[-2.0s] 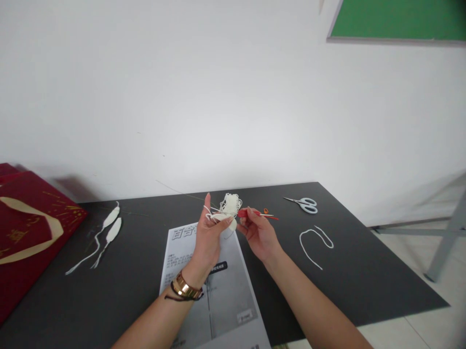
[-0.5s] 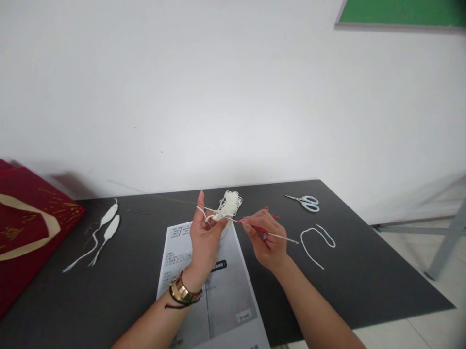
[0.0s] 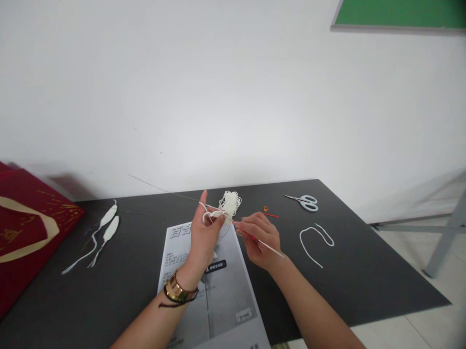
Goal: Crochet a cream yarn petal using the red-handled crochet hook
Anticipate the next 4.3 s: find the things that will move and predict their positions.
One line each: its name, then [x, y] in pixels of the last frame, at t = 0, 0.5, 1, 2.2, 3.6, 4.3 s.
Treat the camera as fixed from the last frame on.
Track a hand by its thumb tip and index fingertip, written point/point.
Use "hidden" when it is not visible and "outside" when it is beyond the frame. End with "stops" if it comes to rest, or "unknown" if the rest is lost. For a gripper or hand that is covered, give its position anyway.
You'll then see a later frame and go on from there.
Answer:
red-handled crochet hook: [249, 236] [242, 241] [243, 240] [256, 228] [263, 217] [245, 213]
cream crocheted petal with wire: [220, 217] [220, 215] [219, 216] [217, 216] [224, 239] [221, 218]
left hand: [227, 213]/[204, 192] [221, 212]/[190, 192] [222, 213]/[190, 192] [224, 215]/[200, 185] [226, 238]/[228, 199] [228, 218]/[215, 193]
right hand: [241, 232]/[233, 228] [236, 239]/[226, 229] [239, 239]/[227, 231] [247, 228]/[241, 223] [260, 211]/[256, 219] [249, 207]/[244, 211]

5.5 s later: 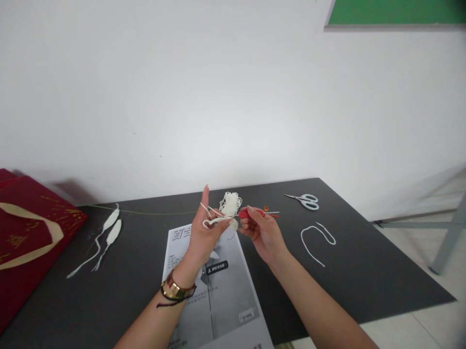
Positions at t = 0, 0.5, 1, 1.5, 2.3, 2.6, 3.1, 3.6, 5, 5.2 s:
red-handled crochet hook: [251, 213] [251, 213] [253, 213] [263, 213] [257, 213] [250, 217] [254, 218] [265, 215] [296, 252] [302, 258]
cream crocheted petal with wire: [226, 221] [228, 222] [228, 222] [224, 222] [232, 227] [225, 218] [231, 221] [238, 220] [251, 257] [254, 268]
left hand: [231, 220]/[205, 189] [232, 222]/[204, 190] [233, 222]/[206, 190] [232, 221]/[206, 190] [237, 225]/[215, 191] [226, 216]/[200, 195] [229, 215]/[208, 198] [224, 216]/[204, 196] [250, 258]/[222, 196] [254, 272]/[227, 199]
right hand: [249, 208]/[244, 211] [250, 207]/[245, 212] [251, 206]/[245, 212] [259, 205]/[255, 213] [257, 202]/[254, 212] [244, 214]/[242, 209] [240, 219]/[241, 214] [249, 214]/[251, 211] [264, 250]/[264, 248] [266, 258]/[266, 256]

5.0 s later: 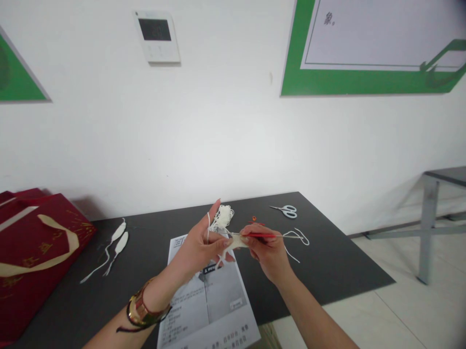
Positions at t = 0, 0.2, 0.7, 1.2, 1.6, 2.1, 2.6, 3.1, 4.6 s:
red-handled crochet hook: [262, 236] [265, 239] [257, 241] [250, 243] [240, 240] [244, 238] [242, 240] [247, 234] [242, 219]
cream crocheted petal with wire: [234, 241] [236, 247] [233, 255] [232, 268] [221, 267] [224, 263] [225, 265] [232, 256] [225, 228]
left hand: [233, 238]/[216, 203] [234, 245]/[220, 205] [210, 246]/[220, 233] [188, 220]/[197, 219] [213, 222]/[229, 228] [207, 221]/[220, 231] [177, 217]/[195, 208] [212, 227]/[196, 253] [223, 219]/[225, 211]
right hand: [242, 236]/[243, 235] [243, 240]/[244, 239] [242, 244]/[243, 242] [237, 254]/[238, 251] [224, 253]/[226, 252] [229, 250]/[230, 248] [228, 252]/[229, 251] [235, 245]/[237, 243] [231, 222]/[232, 220]

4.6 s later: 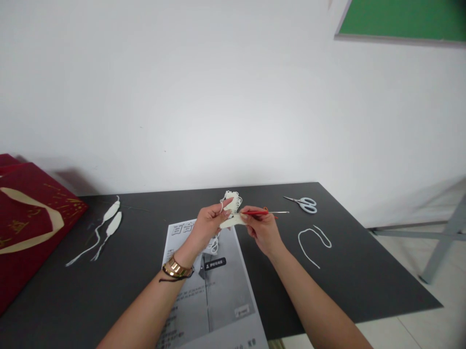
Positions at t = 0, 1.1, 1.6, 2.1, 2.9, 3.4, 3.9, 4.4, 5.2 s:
red-handled crochet hook: [255, 212] [252, 217] [252, 218] [249, 219] [255, 220] [254, 217] [257, 217] [258, 215] [258, 222]
cream crocheted petal with wire: [232, 221] [230, 225] [231, 225] [231, 225] [237, 227] [238, 237] [240, 227] [236, 227] [232, 217]
left hand: [232, 211]/[232, 200] [232, 225]/[232, 202] [232, 226]/[231, 205] [233, 224]/[228, 207] [234, 226]/[230, 195] [236, 234]/[238, 205] [235, 227]/[235, 203] [233, 227]/[234, 206] [230, 221]/[228, 196]
right hand: [241, 216]/[241, 212] [238, 218]/[238, 216] [237, 219]/[237, 218] [235, 220]/[236, 219] [250, 216]/[243, 216] [254, 213]/[247, 217] [258, 211]/[252, 213] [255, 213]/[257, 212] [250, 222]/[249, 218]

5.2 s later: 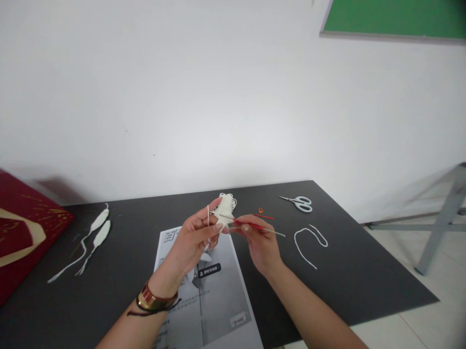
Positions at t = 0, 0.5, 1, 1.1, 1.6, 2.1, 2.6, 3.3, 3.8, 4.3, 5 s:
red-handled crochet hook: [250, 225] [256, 221] [264, 223] [265, 223] [267, 225] [263, 247] [245, 254] [267, 241] [262, 232] [260, 228] [259, 228]
cream crocheted petal with wire: [224, 221] [231, 247] [230, 253] [230, 253] [228, 251] [223, 243] [217, 228] [229, 223] [231, 225] [231, 223] [231, 219]
left hand: [222, 226]/[220, 199] [226, 246]/[235, 219] [225, 251]/[237, 228] [225, 251]/[236, 226] [225, 251]/[236, 225] [224, 243]/[233, 218] [218, 229]/[218, 205] [223, 229]/[234, 208] [228, 229]/[232, 204] [231, 228]/[228, 203] [228, 223]/[218, 197]
right hand: [243, 225]/[241, 221] [257, 215]/[253, 222] [263, 220]/[257, 229] [263, 221]/[257, 229] [263, 225]/[258, 231] [247, 247]/[241, 247] [235, 248]/[229, 242] [247, 236]/[237, 229] [241, 229]/[237, 224] [243, 224]/[240, 217] [240, 228]/[245, 222]

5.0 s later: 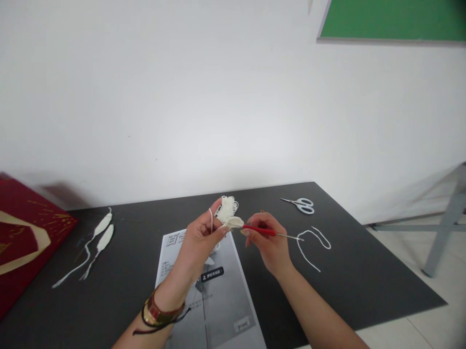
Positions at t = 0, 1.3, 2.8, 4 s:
cream crocheted petal with wire: [233, 222] [230, 226] [234, 237] [236, 232]
left hand: [230, 226]/[219, 200] [226, 228]/[228, 214] [224, 233]/[230, 232] [236, 229]/[224, 200]
right hand: [242, 231]/[247, 225] [255, 236]/[250, 231] [243, 230]/[244, 226] [245, 225]/[242, 222]

